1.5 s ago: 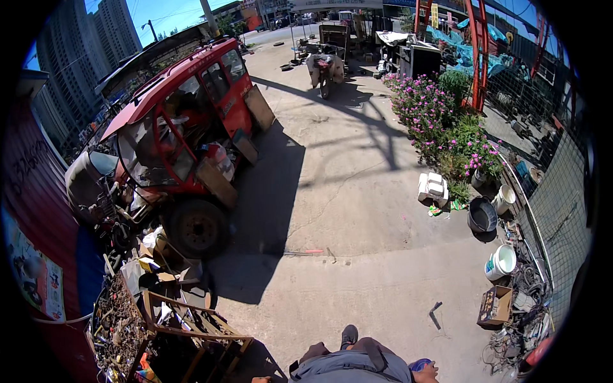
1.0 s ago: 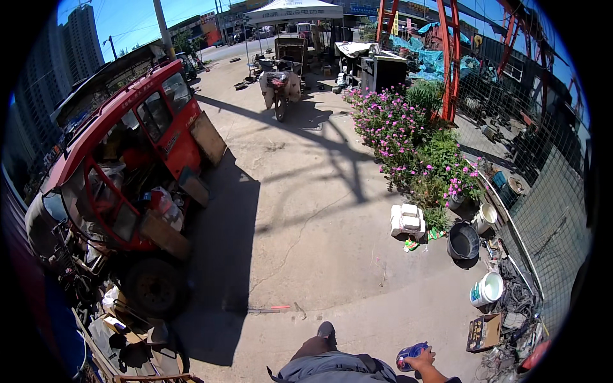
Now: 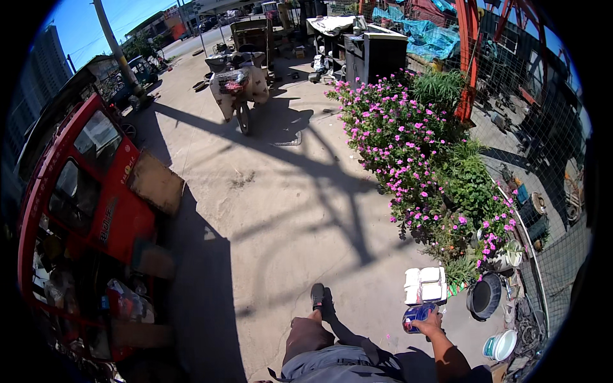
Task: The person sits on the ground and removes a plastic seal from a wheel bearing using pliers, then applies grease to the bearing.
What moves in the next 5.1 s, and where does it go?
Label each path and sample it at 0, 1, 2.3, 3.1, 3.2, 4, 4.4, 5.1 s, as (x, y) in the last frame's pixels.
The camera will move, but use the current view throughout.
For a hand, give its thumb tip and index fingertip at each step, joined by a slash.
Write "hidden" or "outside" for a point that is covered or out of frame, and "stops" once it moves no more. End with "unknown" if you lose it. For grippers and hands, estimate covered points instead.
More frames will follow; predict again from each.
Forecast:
round blue grease tub: (418, 317) (378, 188) (335, 95) hidden hidden (322, 60) (316, 52) (307, 42)
left hand: (269, 373)/(271, 376) (263, 219)/(264, 221) (265, 112)/(266, 114) (268, 78)/(268, 79) (270, 79)/(270, 81) (275, 69)/(274, 70) (273, 66)/(272, 67) (276, 60)/(277, 61)
right hand: (411, 325)/(440, 308) (371, 189)/(394, 187) (330, 92)/(346, 94) (325, 85)/(328, 87) (329, 86)/(334, 88) (319, 59)/(329, 60) (321, 63)/(328, 64) (305, 42)/(312, 40)

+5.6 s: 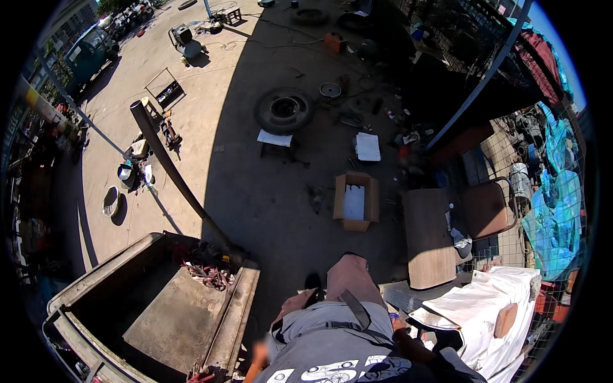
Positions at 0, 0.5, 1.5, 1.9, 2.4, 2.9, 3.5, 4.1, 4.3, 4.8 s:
round blue grease tub: (401, 296) (407, 246) (404, 148) (392, 103) (346, 106) (336, 117) (327, 128) (322, 126) stops
small blue and yellow bearing box: hidden hidden hidden hidden hidden hidden (328, 123) (344, 94) (356, 84) hidden
left hand: (266, 342)/(267, 342) (260, 290)/(262, 293) (275, 131)/(278, 135) (298, 143)/(301, 146) (327, 123)/(330, 124) (320, 125)/(321, 127) (324, 120)/(327, 122) (343, 90)/(340, 97) (356, 83)/(354, 85) (367, 82)/(364, 84)
right hand: (391, 322)/(401, 318) (400, 250)/(423, 237) (394, 143)/(415, 136) (388, 103)/(398, 92) (346, 104)/(344, 92) (332, 126)/(323, 118) (333, 127)/(322, 116) (339, 127)/(337, 121) (341, 127)/(339, 122) (342, 130)/(340, 125)

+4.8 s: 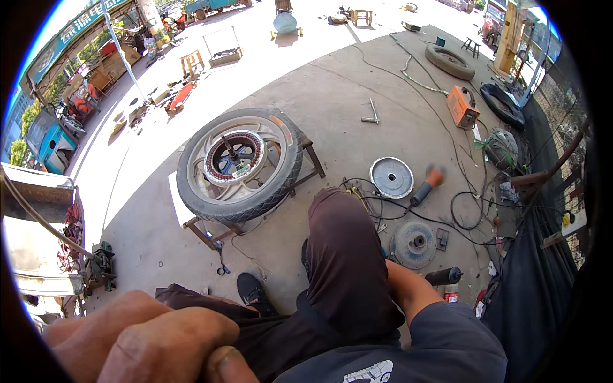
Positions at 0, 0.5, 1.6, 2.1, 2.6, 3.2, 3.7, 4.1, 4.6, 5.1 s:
left hand: (271, 382)/(247, 350) (208, 193)/(200, 207) (231, 233)/(228, 240) (233, 239)/(232, 245) (233, 241)/(234, 244) (243, 237)/(243, 242) (246, 235)/(249, 237) (248, 233)/(250, 236) stops
right hand: (342, 251)/(350, 239) (344, 253)/(352, 243) (359, 234)/(365, 229) (325, 230)/(327, 202) (320, 222)/(323, 196) (320, 222)/(322, 194) (318, 222)/(324, 189) stops

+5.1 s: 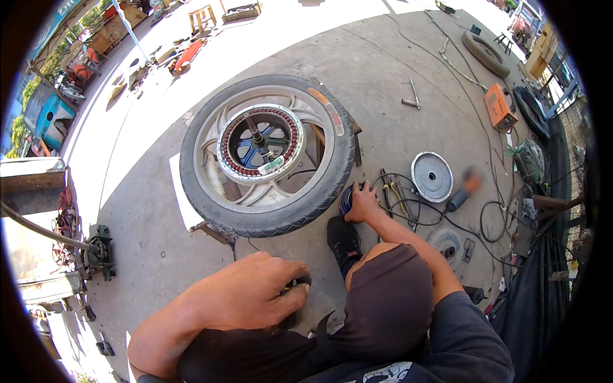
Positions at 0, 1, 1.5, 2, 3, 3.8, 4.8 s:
left hand: (305, 289)/(297, 291) (286, 295)/(292, 292) (289, 293)/(294, 290) (283, 284)/(287, 282) (296, 279)/(294, 282) (296, 282)/(294, 276) (281, 275)/(282, 275)
right hand: (348, 221)/(354, 180) (340, 213)/(356, 181) (339, 212)/(351, 183) (338, 208)/(353, 178) (419, 274)/(424, 267) (419, 269)/(421, 267) (413, 283)/(414, 278)

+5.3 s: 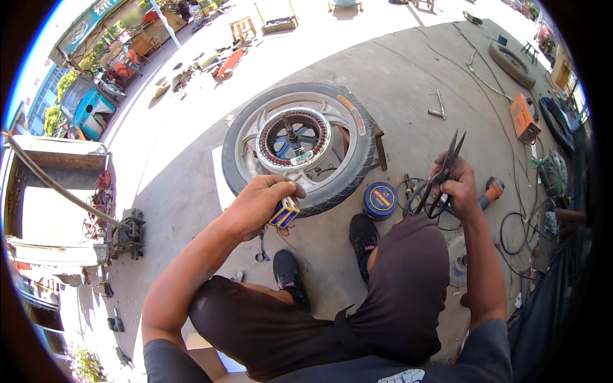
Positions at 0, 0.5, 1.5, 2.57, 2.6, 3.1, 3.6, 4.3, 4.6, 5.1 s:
large black scissors: (441, 178) (309, 170) (339, 175) (323, 186) (329, 185) (346, 179) (333, 177) (335, 177) (340, 175) (341, 172)
small blue and yellow bearing box: (288, 214) (271, 193) (309, 157) (284, 180) (289, 178) (287, 157) (286, 167) (286, 160) stops
small blue and yellow bearing box: (280, 213) (257, 194) (218, 281) hidden hidden hidden hidden hidden hidden hidden
left hand: (294, 183)/(302, 198) (257, 168)/(273, 174) (216, 277)/(216, 272) (289, 195)/(285, 167) (288, 192)/(283, 167) (283, 169)/(278, 153) (286, 178)/(278, 162) (277, 176)/(273, 159) (276, 177)/(276, 157) (273, 173)/(277, 154)
right hand: (447, 187)/(439, 166) (286, 187)/(290, 172) (311, 151)/(334, 158) (281, 174)/(306, 189) (285, 167)/(308, 186) (304, 167)/(309, 179) (293, 178)/(292, 164) (292, 169)/(292, 155) (295, 166)/(295, 151) (299, 165)/(300, 153)

